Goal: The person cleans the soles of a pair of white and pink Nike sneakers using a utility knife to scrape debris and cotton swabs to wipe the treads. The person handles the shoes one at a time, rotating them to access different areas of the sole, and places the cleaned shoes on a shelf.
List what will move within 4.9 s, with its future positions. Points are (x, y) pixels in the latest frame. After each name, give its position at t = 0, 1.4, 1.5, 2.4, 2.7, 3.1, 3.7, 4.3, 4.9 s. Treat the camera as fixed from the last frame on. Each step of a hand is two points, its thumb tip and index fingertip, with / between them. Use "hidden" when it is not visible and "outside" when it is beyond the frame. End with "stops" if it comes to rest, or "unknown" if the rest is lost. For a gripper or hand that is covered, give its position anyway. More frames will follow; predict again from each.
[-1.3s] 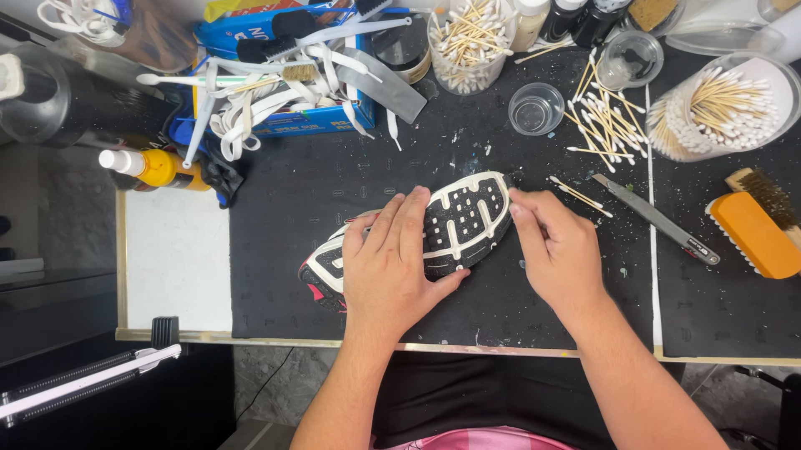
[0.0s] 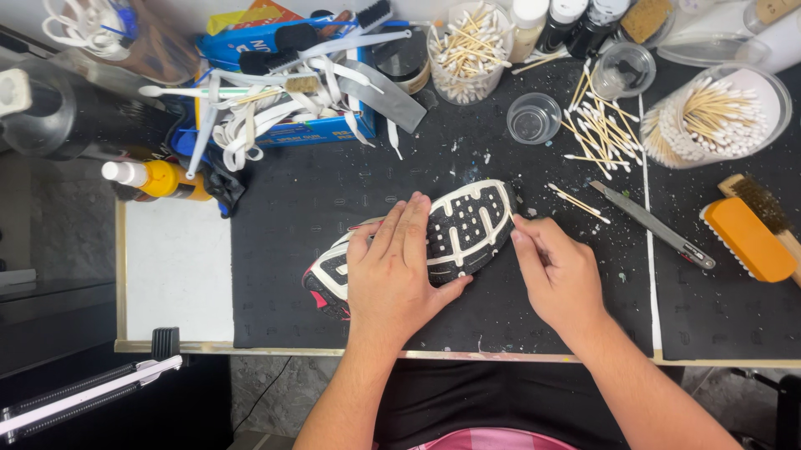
wooden cotton swab: (514, 222) (494, 229) (492, 226) (492, 236) (461, 241) (459, 247) (504, 225) (479, 238) (492, 228)
left hand: (463, 281)/(420, 198) (464, 280)/(417, 195) (463, 279)/(416, 195) (455, 289)/(416, 199) (441, 285)/(413, 193) stops
right hand: (516, 232)/(513, 221) (501, 240)/(499, 227) (496, 237)/(496, 223) (508, 245)/(496, 234) (484, 257)/(468, 241) (478, 262)/(460, 246) (525, 231)/(512, 220) (495, 245)/(488, 237) (507, 235)/(498, 227)

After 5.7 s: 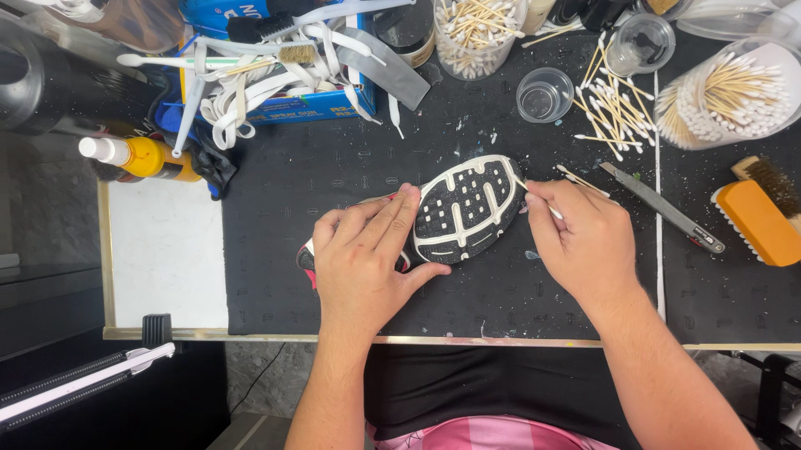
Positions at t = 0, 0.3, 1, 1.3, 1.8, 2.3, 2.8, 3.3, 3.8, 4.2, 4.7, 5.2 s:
white and pink Nike sneaker: (417, 221) (415, 223) (415, 220) (412, 219) (409, 209) (440, 224) (441, 225) (449, 229) (434, 219) (448, 222) (464, 215) (471, 225)
wooden cotton swab: (541, 200) (527, 173) (515, 229) (454, 234) (546, 208) (543, 216) (550, 213) (557, 215) (551, 212) (578, 187) (594, 171) (698, 110)
left hand: (445, 275)/(413, 189) (446, 276)/(414, 193) (446, 274)/(412, 185) (443, 271)/(411, 184) (408, 261)/(399, 171) (451, 284)/(414, 189) (448, 286)/(416, 190) (452, 289)/(424, 188) (407, 281)/(385, 183) (403, 274)/(327, 207) (413, 297)/(342, 165) (410, 300)/(392, 178)
right hand: (531, 200)/(532, 191) (524, 176)/(522, 164) (513, 236)/(507, 224) (467, 243)/(459, 234) (541, 213)/(541, 206) (536, 223)/(536, 217) (547, 216)/(545, 212) (556, 219)/(553, 217) (547, 219)/(545, 211) (589, 192)/(584, 189) (602, 181)/(604, 180) (685, 107)/(687, 99)

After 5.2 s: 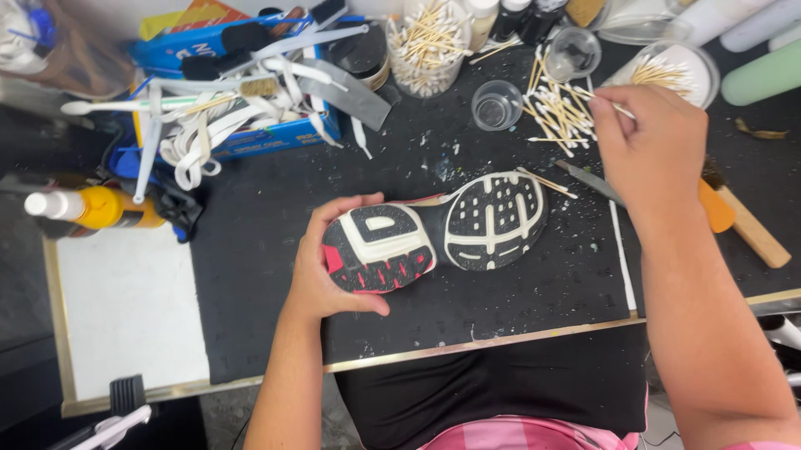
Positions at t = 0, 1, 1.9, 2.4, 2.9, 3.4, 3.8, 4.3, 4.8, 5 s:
white and pink Nike sneaker: (436, 233) (415, 240) (419, 230) (416, 233) (424, 233) stops
wooden cotton swab: (613, 106) (419, 213) (372, 218) (364, 218) (369, 210) (380, 218) (383, 217) (406, 216) (417, 231) (412, 233)
left hand: (388, 314)/(354, 198) (388, 306)/(358, 197) (388, 298)/(356, 198) stops
right hand: (603, 105)/(603, 98) (423, 221)/(416, 206) (390, 231)/(383, 218) (383, 227)/(368, 215) (372, 218)/(366, 211) (379, 223)/(378, 220) (376, 225)/(383, 221) (401, 225)/(407, 218) (442, 241)/(427, 227) (441, 246)/(421, 232)

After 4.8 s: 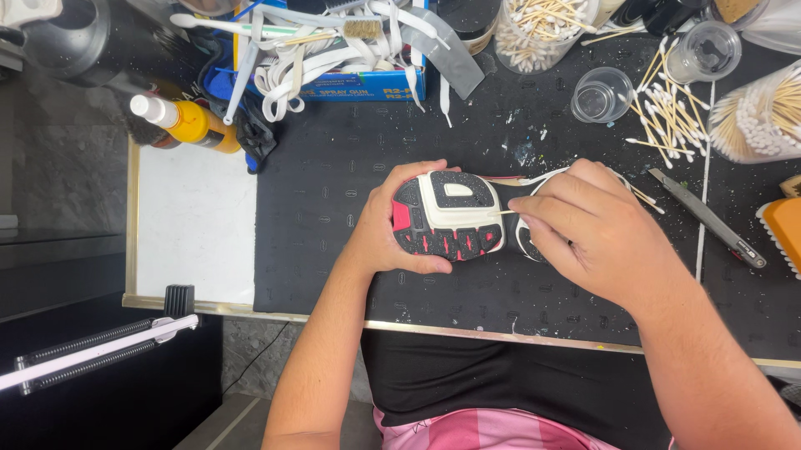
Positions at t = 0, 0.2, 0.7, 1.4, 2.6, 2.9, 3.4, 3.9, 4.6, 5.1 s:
white and pink Nike sneaker: (507, 216) (506, 215) (501, 212) (495, 213) (492, 206) (500, 211) (514, 213) (509, 206) (592, 162) outside
wooden cotton swab: (503, 212) (497, 214) (475, 216) (490, 209) (457, 220) (536, 215) (666, 214) (669, 214) (605, 238) hidden
left hand: (452, 274)/(442, 165) (452, 274)/(442, 165) (450, 271)/(439, 163) (452, 269)/(437, 162) (453, 279)/(439, 161) (450, 284)/(441, 160) (458, 277)/(436, 159) (406, 208)/(403, 179) (460, 252)/(487, 220) (689, 331)/(684, 220)
right hand: (527, 229)/(517, 210) (523, 234)/(508, 215) (508, 234)/(487, 217) (511, 229)/(492, 210) (482, 235)/(468, 215) (559, 220)/(558, 208) (681, 227)/(693, 226) (668, 225)/(676, 224) (588, 252)/(604, 230) (774, 311)/outside

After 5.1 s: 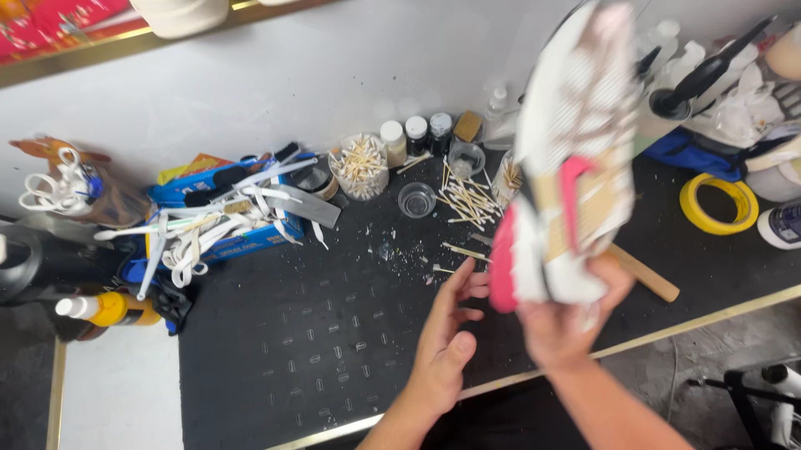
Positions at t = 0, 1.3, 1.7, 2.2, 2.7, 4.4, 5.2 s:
white and pink Nike sneaker: (569, 169) outside outside outside outside hidden hidden
white and pink Nike sneaker with paper tag: hidden hidden outside outside outside (770, 191) (313, 266)
left hand: (470, 336)/(465, 268) (423, 281)/(416, 272) (418, 281)/(411, 274) (560, 126)/(491, 69) (620, 12)/outside unknown

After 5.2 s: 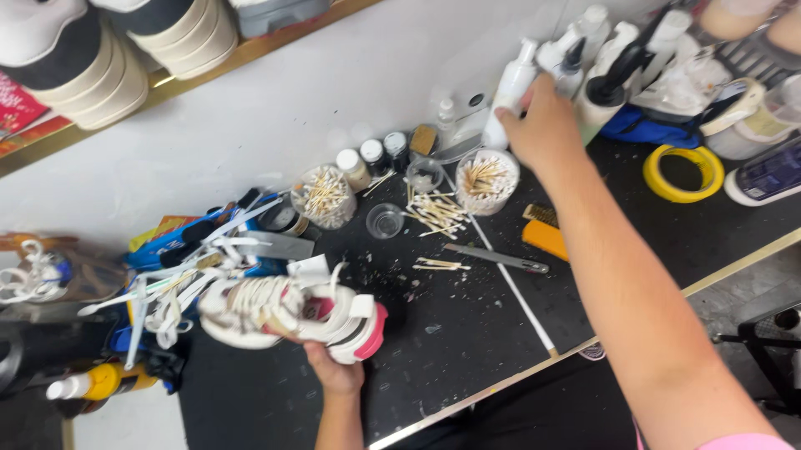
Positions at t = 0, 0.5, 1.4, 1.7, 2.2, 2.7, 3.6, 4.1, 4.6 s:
white and pink Nike sneaker with paper tag: (294, 315) (303, 315) (305, 318) (305, 315) (305, 316) (303, 318) (399, 296) (363, 317) (360, 318)
amber pump bottle with white top: (553, 54) (555, 65) (556, 67) (546, 68) (528, 74) (518, 87) stops
left hand: (310, 344)/(324, 303) (324, 346)/(343, 306) (327, 347)/(336, 304) (327, 348)/(337, 303) (329, 348)/(338, 303) (326, 348)/(334, 303) (382, 357)/(345, 309) (362, 340)/(320, 310) (339, 377)/(335, 311)
right hand: (498, 116)/(528, 101) (497, 123)/(527, 91) (498, 122)/(511, 82) (518, 120)/(511, 89) (504, 130)/(502, 102) (537, 161)/(529, 136) (483, 285)/(438, 293) (464, 291)/(407, 308) (454, 346)/(427, 300)

